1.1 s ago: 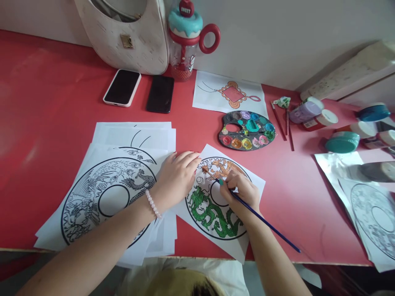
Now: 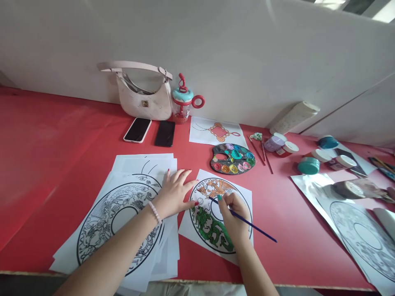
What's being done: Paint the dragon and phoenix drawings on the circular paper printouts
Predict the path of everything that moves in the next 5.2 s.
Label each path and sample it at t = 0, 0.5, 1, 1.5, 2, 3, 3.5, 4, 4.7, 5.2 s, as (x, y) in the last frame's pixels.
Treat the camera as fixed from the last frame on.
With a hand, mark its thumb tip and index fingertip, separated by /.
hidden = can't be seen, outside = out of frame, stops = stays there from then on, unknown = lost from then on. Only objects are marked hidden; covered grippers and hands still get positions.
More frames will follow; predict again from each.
blue paintbrush: (241, 217) (235, 219) (234, 220) (233, 220) (233, 221) (235, 223) (234, 223) (235, 221) (233, 220) (235, 222)
right hand: (221, 197)/(231, 211) (217, 198)/(224, 212) (216, 198)/(224, 211) (214, 199)/(222, 212) (214, 199)/(222, 213) (216, 201)/(225, 214) stops

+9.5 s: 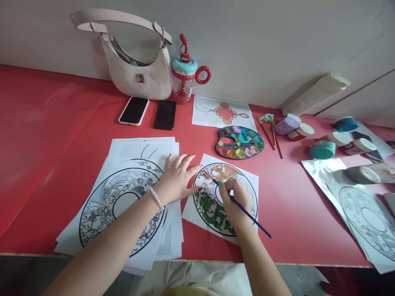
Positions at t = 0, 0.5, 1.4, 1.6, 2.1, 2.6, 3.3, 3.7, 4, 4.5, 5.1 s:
blue paintbrush: (239, 206) (244, 205) (245, 206) (244, 205) (246, 206) (246, 205) (247, 206) (251, 207) (250, 207) (248, 206) (241, 202)
right hand: (220, 182)/(228, 195) (226, 182)/(233, 195) (227, 181)/(234, 195) (226, 182)/(233, 195) (228, 181)/(236, 196) (228, 180)/(236, 195) (229, 181)/(236, 196) (232, 182)/(240, 198) (231, 182)/(238, 197) (229, 181)/(236, 196) (223, 180)/(228, 190)

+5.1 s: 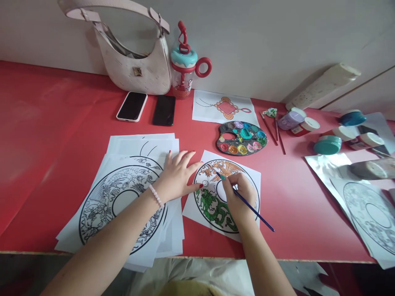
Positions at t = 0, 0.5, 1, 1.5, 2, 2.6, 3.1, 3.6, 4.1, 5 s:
blue paintbrush: (243, 199) (244, 200) (245, 200) (246, 201) (250, 206) (259, 205) (256, 203) stops
right hand: (225, 177)/(230, 187) (224, 177)/(230, 189) (226, 177)/(232, 188) (227, 177)/(234, 190) (230, 179)/(237, 193) (241, 181)/(239, 198) (237, 180)/(237, 198) stops

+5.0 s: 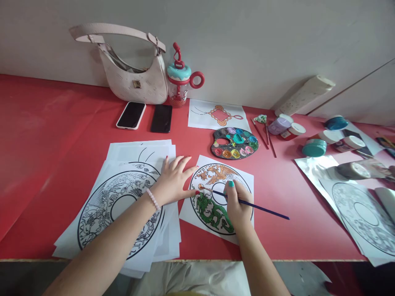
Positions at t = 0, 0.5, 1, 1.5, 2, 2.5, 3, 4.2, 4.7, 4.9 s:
blue paintbrush: (246, 203) (243, 202) (243, 200) (244, 200) (243, 200) (247, 201) (268, 167) (260, 165) (285, 191) (289, 189)
right hand: (230, 182)/(230, 199) (226, 181)/(229, 199) (230, 181)/(230, 197) (231, 180)/(231, 196) (229, 181)/(230, 197) (235, 181)/(234, 197) (248, 152)/(254, 165) (247, 151)/(252, 165) (258, 173)/(255, 182) (260, 172)/(264, 185)

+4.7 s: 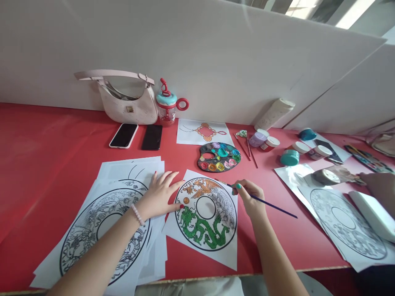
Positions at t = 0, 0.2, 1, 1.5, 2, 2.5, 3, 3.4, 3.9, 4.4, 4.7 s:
right hand: (235, 183)/(235, 193) (238, 182)/(244, 196) (226, 187)/(237, 196) (227, 187)/(238, 196) (227, 187)/(237, 195) stops

